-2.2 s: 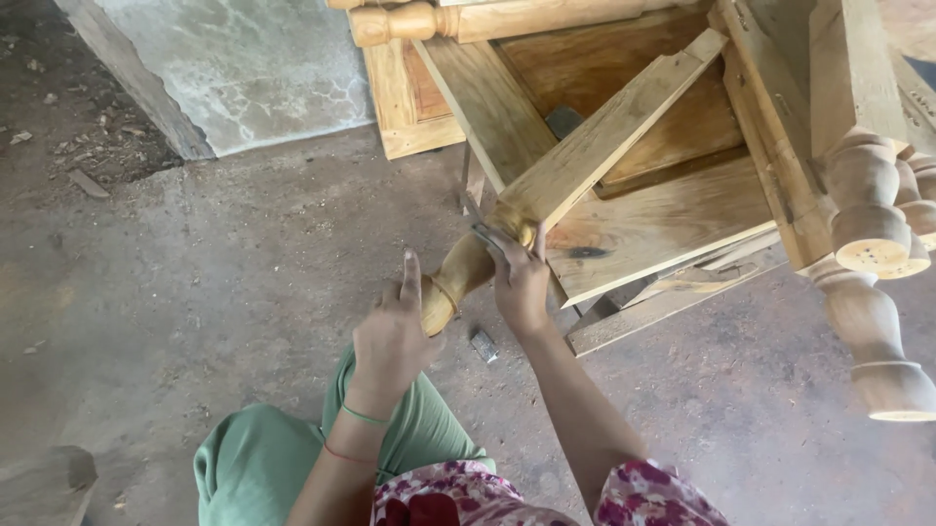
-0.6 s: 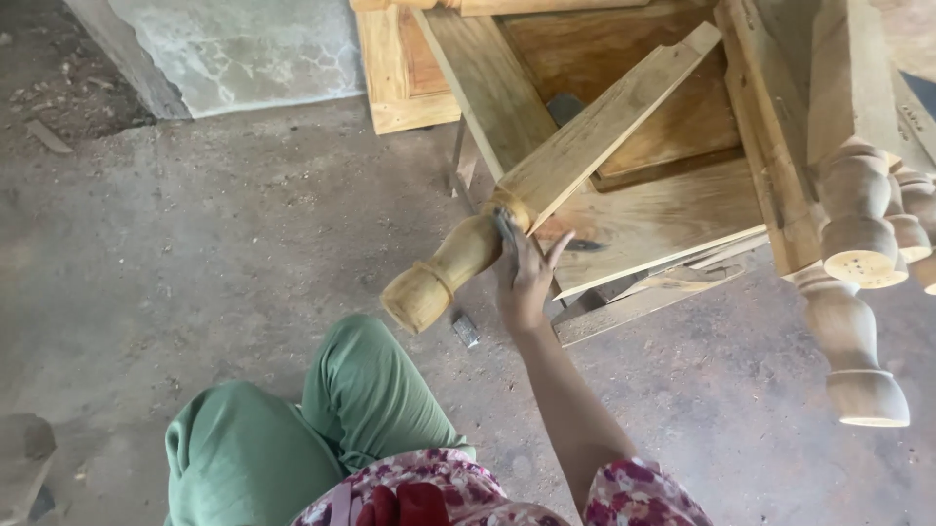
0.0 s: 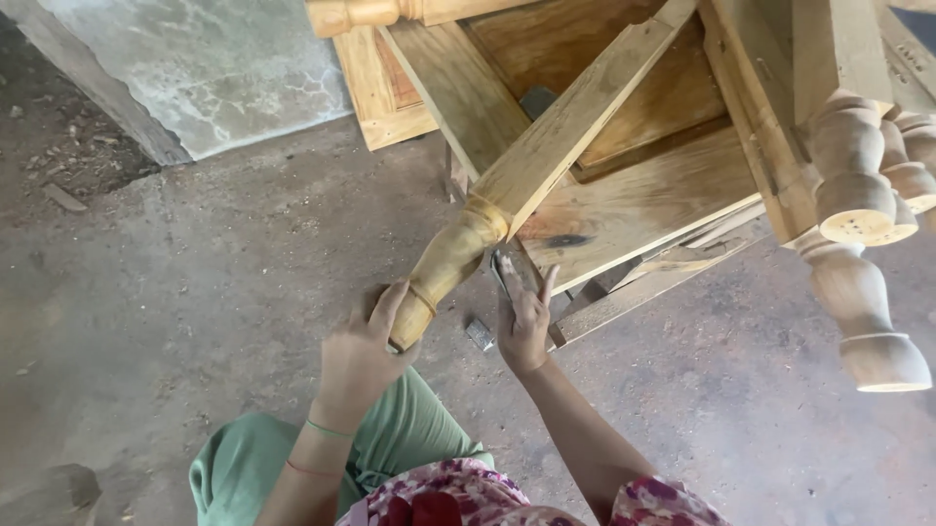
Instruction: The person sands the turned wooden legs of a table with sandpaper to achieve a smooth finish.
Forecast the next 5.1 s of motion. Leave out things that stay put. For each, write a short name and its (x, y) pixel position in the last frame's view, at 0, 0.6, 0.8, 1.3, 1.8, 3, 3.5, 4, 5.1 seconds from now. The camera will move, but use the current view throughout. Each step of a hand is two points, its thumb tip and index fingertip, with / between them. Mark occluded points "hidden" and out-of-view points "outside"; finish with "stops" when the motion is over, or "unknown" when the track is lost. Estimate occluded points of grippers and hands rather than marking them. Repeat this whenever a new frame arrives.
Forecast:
turned wooden table leg: (534, 164) (511, 177) (515, 177) (506, 182) (500, 175) (511, 169) (512, 169) (510, 169) (554, 139)
folded gray sandpaper: (497, 267) (458, 263) (445, 244) (450, 245) (503, 239) (458, 198) (436, 186) (470, 216) (496, 159)
left hand: (413, 342)/(400, 282) (411, 347)/(366, 291) (408, 350)/(382, 294) (410, 341)/(378, 291) (405, 339)/(373, 294) (397, 312)/(388, 302) (402, 315)/(390, 300) (399, 319)/(390, 301) (451, 215)/(439, 220)
right hand: (506, 290)/(506, 266) (474, 280)/(463, 264) (454, 251)/(445, 237) (452, 253)/(447, 241) (497, 246)/(493, 241) (448, 216)/(468, 197) (433, 210)/(443, 181) (454, 210)/(473, 207) (479, 143)/(502, 142)

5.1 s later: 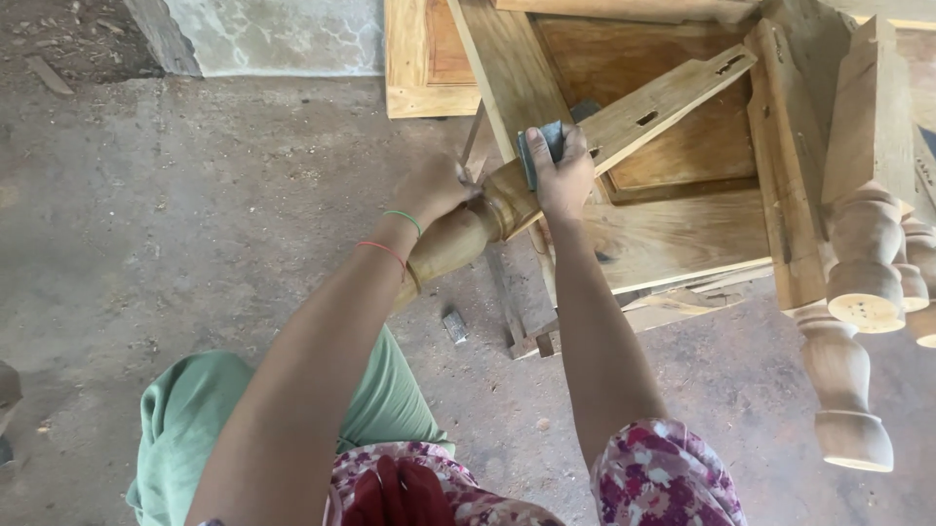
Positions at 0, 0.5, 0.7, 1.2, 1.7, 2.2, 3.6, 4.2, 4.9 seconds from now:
turned wooden table leg: (597, 146) (591, 146) (566, 157) (560, 156) (557, 157) (559, 158) (566, 163) (567, 159) (568, 167)
folded gray sandpaper: (541, 150) (539, 159) (511, 199) (491, 184) (502, 190) (481, 162) (461, 206) (499, 196) (502, 226)
left hand: (484, 194)/(467, 196) (467, 277)/(440, 236) (424, 288)/(408, 252) (432, 288)/(416, 247) (432, 288)/(413, 250) (431, 286)/(416, 250) (426, 285)/(406, 232) (427, 287)/(405, 196) (447, 321)/(428, 263)
right hand: (531, 130)/(550, 136) (530, 141)/(547, 141) (491, 200)/(509, 186) (478, 192)/(498, 183) (492, 205)/(516, 167) (472, 185)/(493, 173) (469, 225)/(458, 208) (506, 204)/(506, 188) (498, 242)/(490, 236)

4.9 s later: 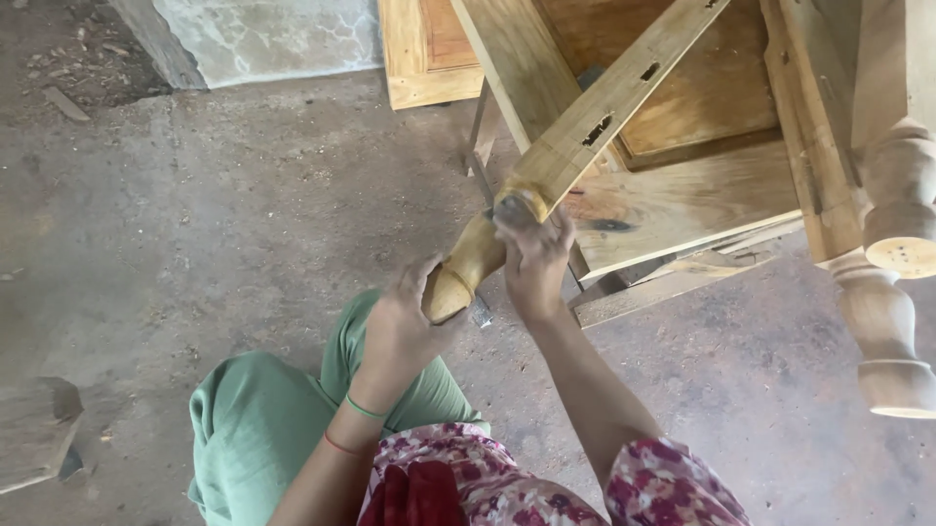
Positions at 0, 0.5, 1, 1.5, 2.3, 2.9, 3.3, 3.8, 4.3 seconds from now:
folded gray sandpaper: (510, 210) (481, 243) (498, 203) (486, 235) (474, 255) (465, 243) (442, 250) (492, 294) (516, 286)
left hand: (462, 311)/(439, 255) (460, 310)/(431, 257) (464, 315)/(431, 260) (465, 318)/(432, 262) (471, 325)/(402, 250) (461, 317)/(423, 259) (459, 314)/(421, 260) (457, 309)/(447, 246) (447, 308)/(433, 249)
right hand: (509, 227)/(499, 221) (486, 255)/(473, 261) (483, 221)/(489, 228) (500, 229)/(483, 237) (467, 256)/(460, 228) (476, 266)/(472, 242) (454, 269)/(452, 244) (511, 318)/(525, 306) (520, 299)/(525, 285)

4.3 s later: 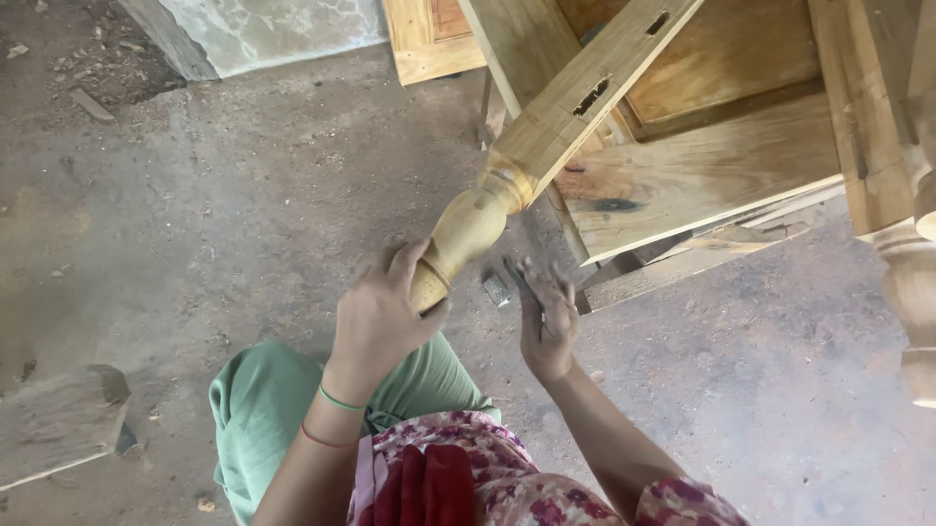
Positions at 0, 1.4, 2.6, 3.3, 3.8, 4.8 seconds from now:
turned wooden table leg: (566, 113) (564, 115) (565, 120) (593, 131) (587, 127) (594, 132)
folded gray sandpaper: (516, 275) (450, 245) (451, 210) (476, 249) (473, 255) (557, 230)
left hand: (440, 300)/(422, 240) (445, 286)/(402, 245) (398, 262)/(395, 229) (465, 311)/(437, 243) (461, 312)/(417, 231) (454, 309)/(410, 229)
right hand: (521, 288)/(525, 273) (456, 265)/(447, 235) (463, 223)/(462, 199) (485, 272)/(479, 244) (482, 273)/(478, 247) (560, 246)/(568, 224)

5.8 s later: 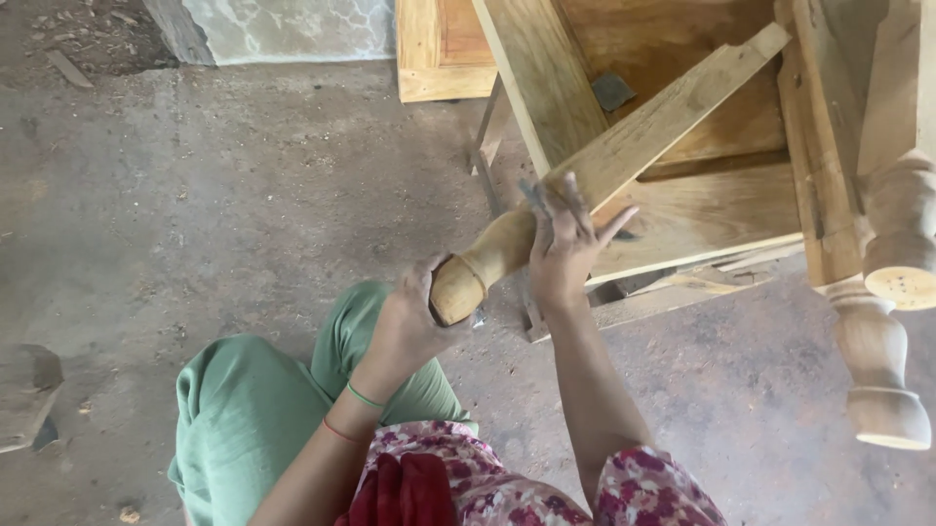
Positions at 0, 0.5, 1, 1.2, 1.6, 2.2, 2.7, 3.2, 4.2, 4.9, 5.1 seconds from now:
turned wooden table leg: (614, 159) (606, 164) (602, 165) (602, 164) (609, 170) (597, 167) (601, 165) (578, 177) (605, 152) (603, 155) (595, 156)
folded gray sandpaper: (534, 196) (441, 247) (445, 239) (459, 239) (487, 320) (512, 318) (594, 242) (607, 143) (463, 240) (451, 217) (473, 267)
left hand: (469, 313)/(444, 256) (470, 316)/(430, 246) (470, 317)/(411, 230) (468, 324)/(424, 232) (474, 319)/(443, 247) (506, 275)/(507, 214) (502, 283)/(499, 227) (463, 303)/(475, 256) (449, 295)/(424, 206) (439, 294)/(389, 185) (445, 299)/(397, 189)
right hand: (545, 203)/(540, 186) (451, 244)/(452, 204) (461, 249)/(453, 230) (477, 258)/(466, 237) (486, 324)/(485, 306) (523, 333)/(521, 318) (602, 255)/(605, 238) (624, 145)/(618, 134) (472, 259)/(466, 238) (460, 249)/(459, 218) (471, 289)/(476, 259)

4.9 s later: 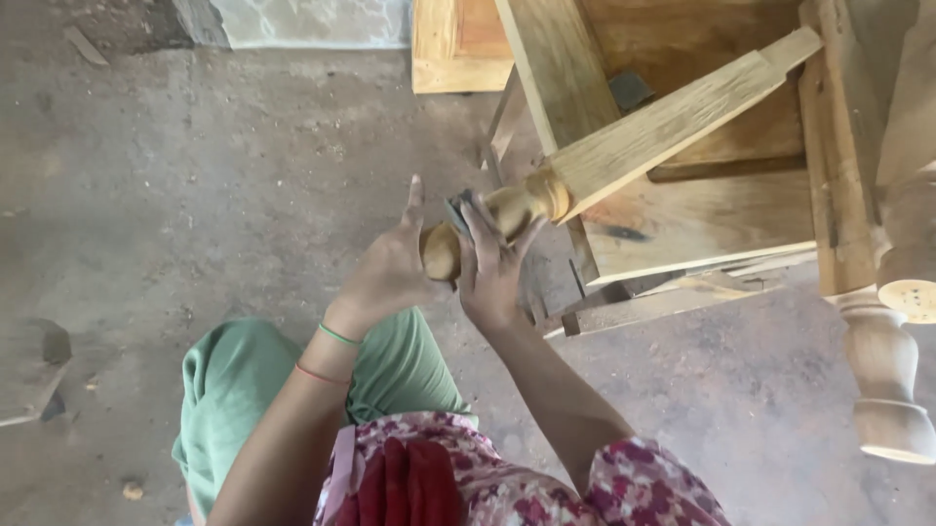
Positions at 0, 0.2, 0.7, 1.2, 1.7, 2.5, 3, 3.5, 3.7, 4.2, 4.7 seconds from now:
turned wooden table leg: (617, 155) (609, 156) (613, 155) (611, 159) (603, 161) (592, 168) (608, 164) stops
folded gray sandpaper: (461, 210) (479, 262) (466, 285) (477, 244) (443, 222) (435, 223) (462, 231) (457, 218) (449, 207) (512, 188) (478, 194)
right hand: (467, 243)/(469, 211) (476, 284)/(483, 254) (467, 292)/(473, 269) (469, 262)/(471, 234) (443, 214)/(439, 178) (442, 205)/(430, 168) (463, 226)/(461, 202) (470, 215)/(466, 186) (449, 194)/(444, 161) (527, 187)/(520, 164) (472, 197)/(472, 165)

